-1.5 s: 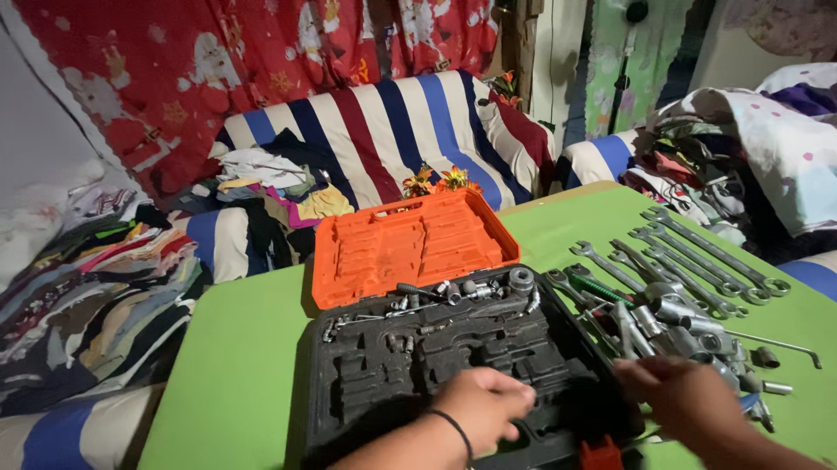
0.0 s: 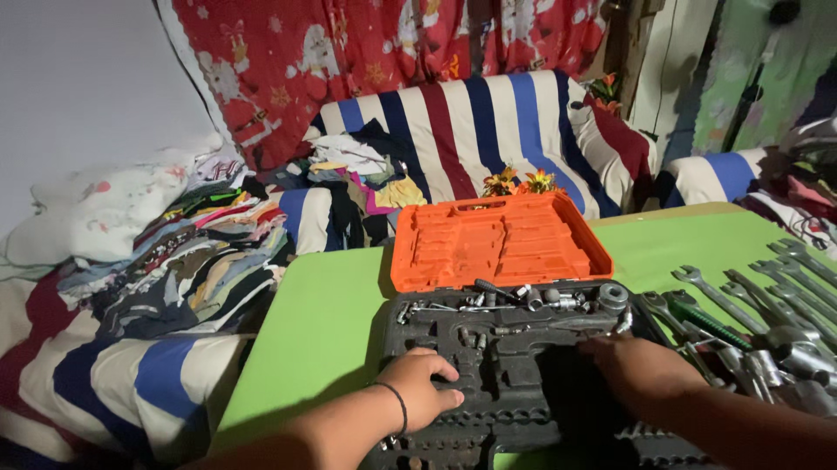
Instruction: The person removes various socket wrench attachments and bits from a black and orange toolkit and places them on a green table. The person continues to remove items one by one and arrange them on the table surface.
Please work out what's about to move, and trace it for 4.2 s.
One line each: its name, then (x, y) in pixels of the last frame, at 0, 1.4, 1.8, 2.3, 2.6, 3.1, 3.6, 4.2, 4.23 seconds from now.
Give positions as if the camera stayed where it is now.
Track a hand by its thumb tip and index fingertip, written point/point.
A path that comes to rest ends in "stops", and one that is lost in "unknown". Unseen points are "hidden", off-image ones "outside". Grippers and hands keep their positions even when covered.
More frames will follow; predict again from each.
left hand: (458, 401)/(450, 381) (454, 403)/(448, 384) (455, 403)/(450, 384) (458, 397)/(451, 385) (457, 395)/(451, 383) (457, 394)/(450, 382) (455, 391)/(449, 379) (461, 359)/(454, 326) (467, 361)/(460, 328)
right hand: (602, 358)/(588, 351) (624, 367)/(635, 368) (637, 368)/(643, 381) (646, 391)/(647, 390) (628, 384)/(645, 377) (644, 400)/(637, 388) (671, 389)/(657, 376) (768, 402)/(758, 389) (769, 405)/(759, 390)

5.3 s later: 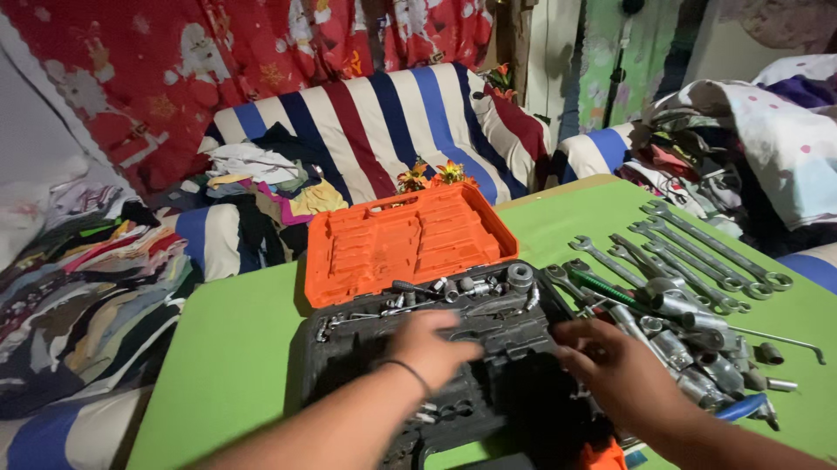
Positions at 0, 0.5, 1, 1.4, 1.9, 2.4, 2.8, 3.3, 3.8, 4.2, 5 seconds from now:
small silver socket bit: hidden hidden hidden hidden hidden hidden (416, 345) (477, 316) (506, 359) (464, 376) hidden
left hand: (479, 350)/(459, 320) (425, 366)/(415, 335) (401, 357)/(408, 351) (407, 362)/(409, 342) (411, 362)/(406, 343) (406, 360)/(404, 344) (404, 352)/(403, 346) (480, 328)/(470, 322) (511, 373)/(501, 361) (468, 387)/(458, 380) (538, 437)/(522, 413)
right hand: (557, 347)/(562, 337) (571, 348)/(569, 364) (619, 357)/(617, 373) (673, 353)/(658, 337) (677, 352)/(670, 337) (701, 363)/(697, 350) (692, 366)/(686, 353) (641, 349)/(633, 344) (605, 354)/(610, 372) (669, 334)/(652, 306) (536, 404)/(523, 409)

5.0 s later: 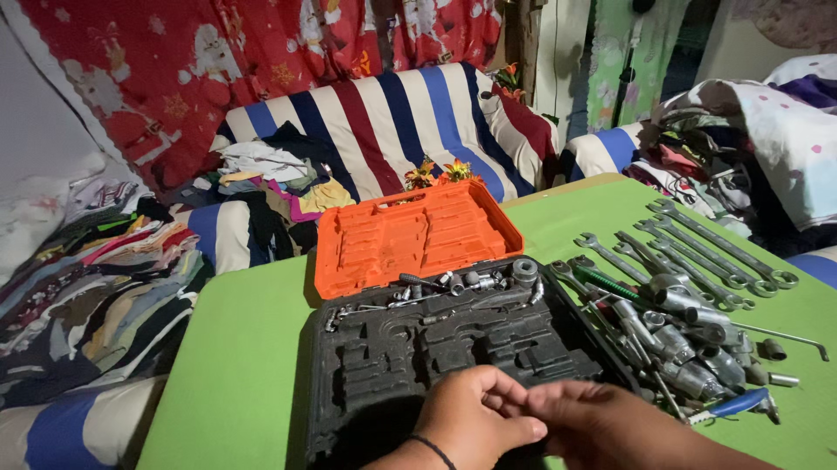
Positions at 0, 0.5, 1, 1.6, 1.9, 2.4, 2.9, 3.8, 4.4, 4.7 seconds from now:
small combination wrench: hidden hidden (378, 311) (378, 311) (389, 312) (403, 305) (494, 369) (554, 329) (600, 324) (621, 322)
long combination wrench: hidden hidden hidden hidden hidden (437, 295) (440, 293) (452, 306) (627, 329) (690, 309)
left hand: (538, 432)/(523, 408) (459, 401)/(450, 394) (354, 331)/(348, 329) (337, 320)/(344, 314) (365, 320)/(352, 312) (378, 318)/(377, 324) (442, 312)/(428, 311) (427, 341)/(437, 351) (519, 396)/(512, 384) (428, 373)/(413, 358)
right hand: (537, 399)/(524, 404) (662, 348)/(652, 337) (556, 384)/(560, 354) (553, 403)/(549, 373) (553, 407)/(553, 380) (541, 386)/(545, 377) (516, 394)/(523, 394) (551, 342)/(563, 358) (597, 343)/(607, 379) (695, 340)/(712, 353)

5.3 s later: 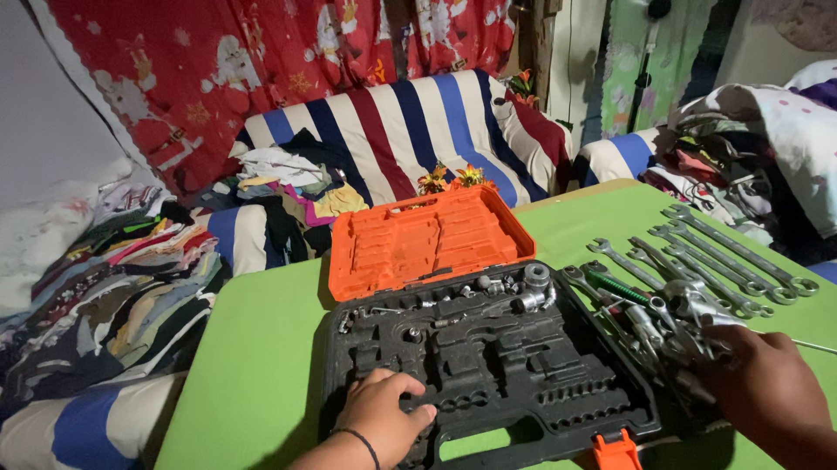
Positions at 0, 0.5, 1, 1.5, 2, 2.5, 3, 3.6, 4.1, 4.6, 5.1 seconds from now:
black-handled driver bit: (432, 274) (432, 274) (432, 274) (437, 267) (450, 251) (527, 303) (547, 347) hidden hidden hidden hidden
left hand: (431, 413)/(417, 393) (379, 340)/(370, 335) (430, 281)/(414, 266) (428, 279)/(417, 285) (450, 265)/(447, 262) (537, 327)/(526, 304) (521, 353)/(500, 352) (458, 378)/(442, 373) (428, 430)/(413, 415) (439, 423)/(425, 398) (443, 435)/(431, 408)
right hand: (702, 369)/(716, 338) (567, 352)/(565, 327) (546, 384)/(537, 346) (547, 381)/(539, 346) (568, 377)/(568, 353) (577, 311)/(565, 324) (575, 368)/(569, 389) (649, 361)/(663, 354) (529, 342)/(526, 319) (600, 364)/(608, 325) (629, 376)/(643, 344)

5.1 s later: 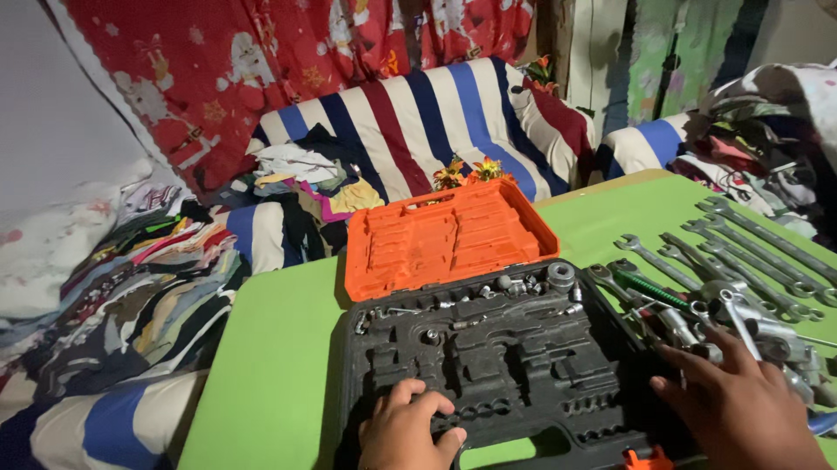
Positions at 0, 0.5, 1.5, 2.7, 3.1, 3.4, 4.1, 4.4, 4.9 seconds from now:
large round silver socket: (560, 275) (560, 275) (686, 270) hidden hidden hidden hidden hidden hidden
small L-shaped hex key: hidden hidden hidden hidden hidden hidden (551, 316) (551, 311) (531, 331)
left hand: (458, 444)/(446, 415) (444, 449)/(434, 420) (449, 457)/(440, 425) (430, 456)/(413, 409) (430, 458)/(412, 414) (432, 456)/(412, 411) (426, 453)/(410, 410) (422, 451)/(409, 407) (437, 452)/(422, 401)
right hand: (656, 384)/(670, 350) (570, 304)/(562, 257) (717, 277)/(699, 281) (597, 298)/(594, 285) (574, 315)/(576, 307) (571, 323)/(558, 296) (564, 322)/(555, 318) (566, 313)/(561, 313) (655, 346)/(616, 337)

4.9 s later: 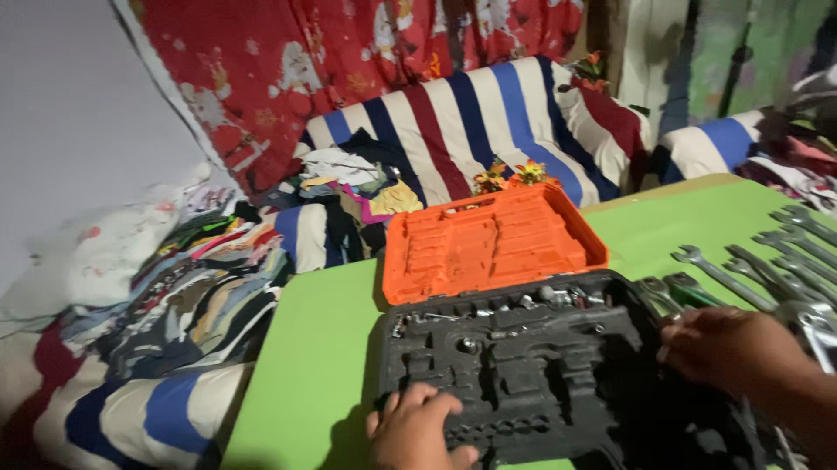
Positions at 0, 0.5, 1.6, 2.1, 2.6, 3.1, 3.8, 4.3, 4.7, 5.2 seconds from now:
small L-shaped hex key: (573, 344) (545, 370) (482, 393) (472, 391) (512, 399) (629, 394) (643, 400) hidden hidden hidden
small chrome socket: hidden hidden (587, 293) (590, 292) (614, 330) hidden hidden hidden hidden hidden
left hand: (471, 463)/(457, 409) (537, 383)/(529, 393) (486, 408)/(484, 417) (476, 406)/(475, 420) (522, 417)/(535, 419) (633, 399)/(654, 421) (648, 417)/(642, 460) (563, 412)/(563, 425) (529, 336)/(514, 312) (556, 300)/(550, 289)
right hand: (715, 368)/(669, 355) (589, 364)/(570, 368) (588, 322)/(604, 316) (580, 313)/(595, 317) (631, 335)/(614, 343) (673, 418)/(640, 422) (667, 400)/(633, 418) (742, 407)/(746, 405) (749, 411)/(733, 390) (801, 428)/(785, 408)

